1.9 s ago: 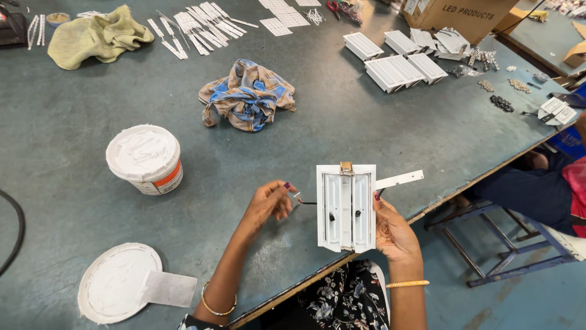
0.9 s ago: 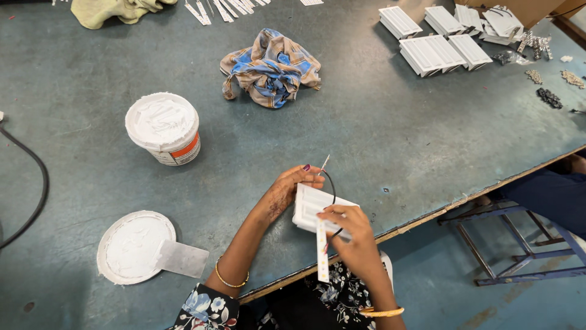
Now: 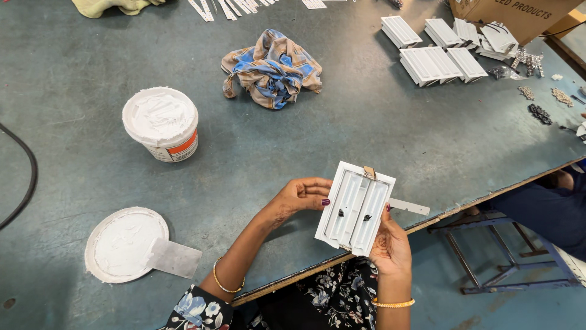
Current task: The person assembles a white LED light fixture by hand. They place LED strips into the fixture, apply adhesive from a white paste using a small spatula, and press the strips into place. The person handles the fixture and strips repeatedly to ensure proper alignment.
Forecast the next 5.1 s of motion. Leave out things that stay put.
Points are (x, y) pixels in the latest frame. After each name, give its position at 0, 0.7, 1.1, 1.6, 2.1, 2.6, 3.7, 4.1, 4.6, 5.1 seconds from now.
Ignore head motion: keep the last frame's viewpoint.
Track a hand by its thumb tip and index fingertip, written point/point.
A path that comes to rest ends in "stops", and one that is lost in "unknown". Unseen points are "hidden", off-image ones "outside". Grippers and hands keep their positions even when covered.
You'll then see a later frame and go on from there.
white light fixture housing: (355, 209) (350, 214) (343, 215) (324, 213) (312, 213) (307, 215) (308, 226) (308, 227) (312, 236) (315, 236)
white LED strip with wire: (408, 207) (408, 207) (403, 208) (358, 245) (294, 261) (300, 264) (322, 282) (342, 268) (348, 288) (299, 290)
white LED strip with wire: hidden (333, 166) (319, 164) (318, 159) (301, 154) (295, 157) (304, 172) (309, 177) (316, 183) (317, 180)
left hand: (326, 204)/(334, 187) (311, 171)/(324, 172) (299, 164)/(298, 147) (294, 157)/(293, 140) (297, 173)/(291, 151) (299, 177)/(294, 155) (309, 205)/(306, 192) (315, 208)/(297, 207) (323, 219)/(305, 215) (325, 218)/(310, 213)
right hand: (387, 210)/(378, 204) (382, 214)/(372, 206) (372, 220)/(368, 209) (337, 231)/(337, 215) (296, 237)/(292, 220) outside (324, 249)/(319, 239) (327, 235)/(324, 229) (329, 252)/(322, 245) (325, 263)/(313, 255)

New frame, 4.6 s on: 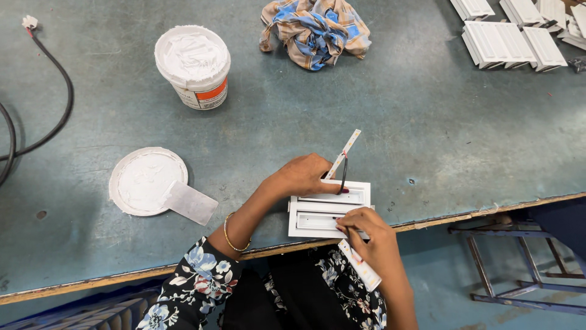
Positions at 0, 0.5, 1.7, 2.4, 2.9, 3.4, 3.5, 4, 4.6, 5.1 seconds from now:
white light fixture housing: (330, 208) (333, 208) (334, 209) (338, 202) (335, 225) (324, 214) stops
white LED strip with wire: (359, 265) (308, 256) (352, 254) (320, 245) (370, 265) (346, 230) (346, 230) (351, 230) (335, 231) (332, 227)
white LED strip with wire: (343, 154) (341, 151) (334, 150) (321, 137) (338, 163) (332, 156) (331, 155) (312, 151) (286, 174) (286, 174)
left hand: (344, 193)/(326, 186) (346, 192)/(331, 185) (348, 191)/(327, 188) (346, 179)/(325, 178) (347, 206)/(321, 199) (334, 198)/(313, 189) (333, 198)/(313, 189) (330, 171)/(331, 168) (319, 167)/(320, 109) (320, 156)/(325, 95)
right hand: (344, 227)/(339, 218) (339, 236)/(328, 225) (344, 231)/(344, 220) (350, 233)/(355, 213) (336, 251)/(324, 257) (353, 263)/(343, 265) (368, 250)/(364, 246) (353, 229)/(362, 205) (347, 230)/(345, 218) (346, 234)/(348, 230)

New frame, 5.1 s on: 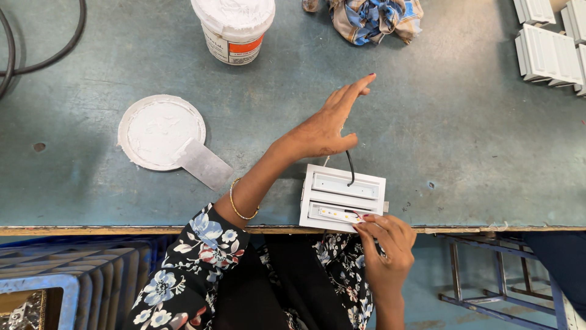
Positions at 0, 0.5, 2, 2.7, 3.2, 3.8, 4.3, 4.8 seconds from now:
white light fixture housing: (342, 199) (342, 199) (345, 202) (348, 199) (337, 200) (338, 178) stops
white LED strip with wire: (344, 216) (341, 217) (345, 209) (352, 205) (342, 206) hidden hidden hidden
flat metal spatula: (205, 165) (205, 165) (205, 165) (206, 158) (245, 39) outside outside outside
left hand: (350, 141)/(373, 76) (351, 141)/(375, 84) (321, 215)/(324, 200) (329, 215)/(330, 201) (330, 218)/(334, 202) (337, 186)/(336, 184) (338, 175)/(334, 180) (341, 171)/(336, 174)
right hand: (359, 227)/(363, 224) (366, 226)/(366, 216) (391, 218)/(391, 202) (210, 177)/(230, 156) (256, 26)/(262, 8) outside outside outside

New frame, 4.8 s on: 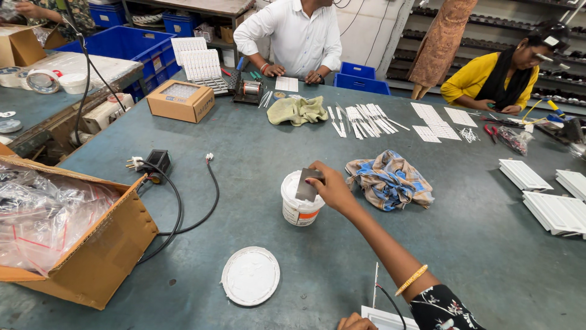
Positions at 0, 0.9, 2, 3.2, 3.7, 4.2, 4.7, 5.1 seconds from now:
white light fixture housing: (389, 322) outside outside outside outside outside outside outside
flat metal spatula: (309, 184) (404, 253) outside outside outside outside outside outside
left hand: (392, 315)/(388, 317) outside outside outside outside outside outside outside
right hand: (304, 177)/(307, 170) (419, 255)/(420, 246) outside outside outside outside outside outside

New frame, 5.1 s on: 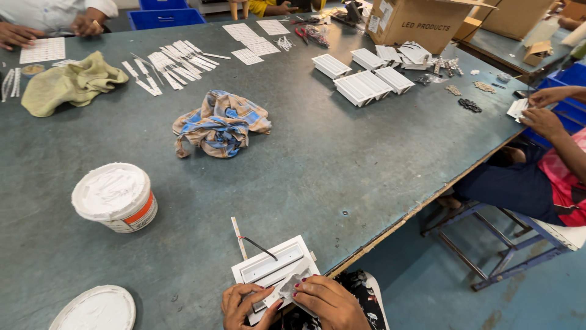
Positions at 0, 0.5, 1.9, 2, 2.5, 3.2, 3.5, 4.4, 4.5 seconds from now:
right hand: (308, 304)/(299, 296) (309, 301)/(299, 294) (308, 305)/(297, 295) (308, 304)/(297, 295) (307, 304)/(297, 295) (314, 306)/(300, 296) (318, 303)/(303, 293) (333, 304)/(307, 290) (332, 304)/(306, 290)

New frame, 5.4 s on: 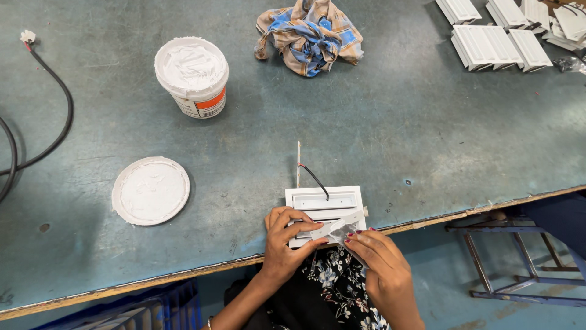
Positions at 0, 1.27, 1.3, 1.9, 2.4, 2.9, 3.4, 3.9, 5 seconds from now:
flat metal spatula: (346, 237) (342, 237) (342, 238) (352, 230) (364, 231) (361, 234) (364, 238) (364, 233) (369, 246)
right hand: (371, 261)/(353, 240) (368, 262)/(348, 241) (368, 263)/(349, 241) (379, 256)/(359, 233) (392, 256)/(372, 233) (383, 262)/(366, 238) (385, 267)/(371, 244) (385, 263)/(370, 239) (381, 259)/(378, 249)

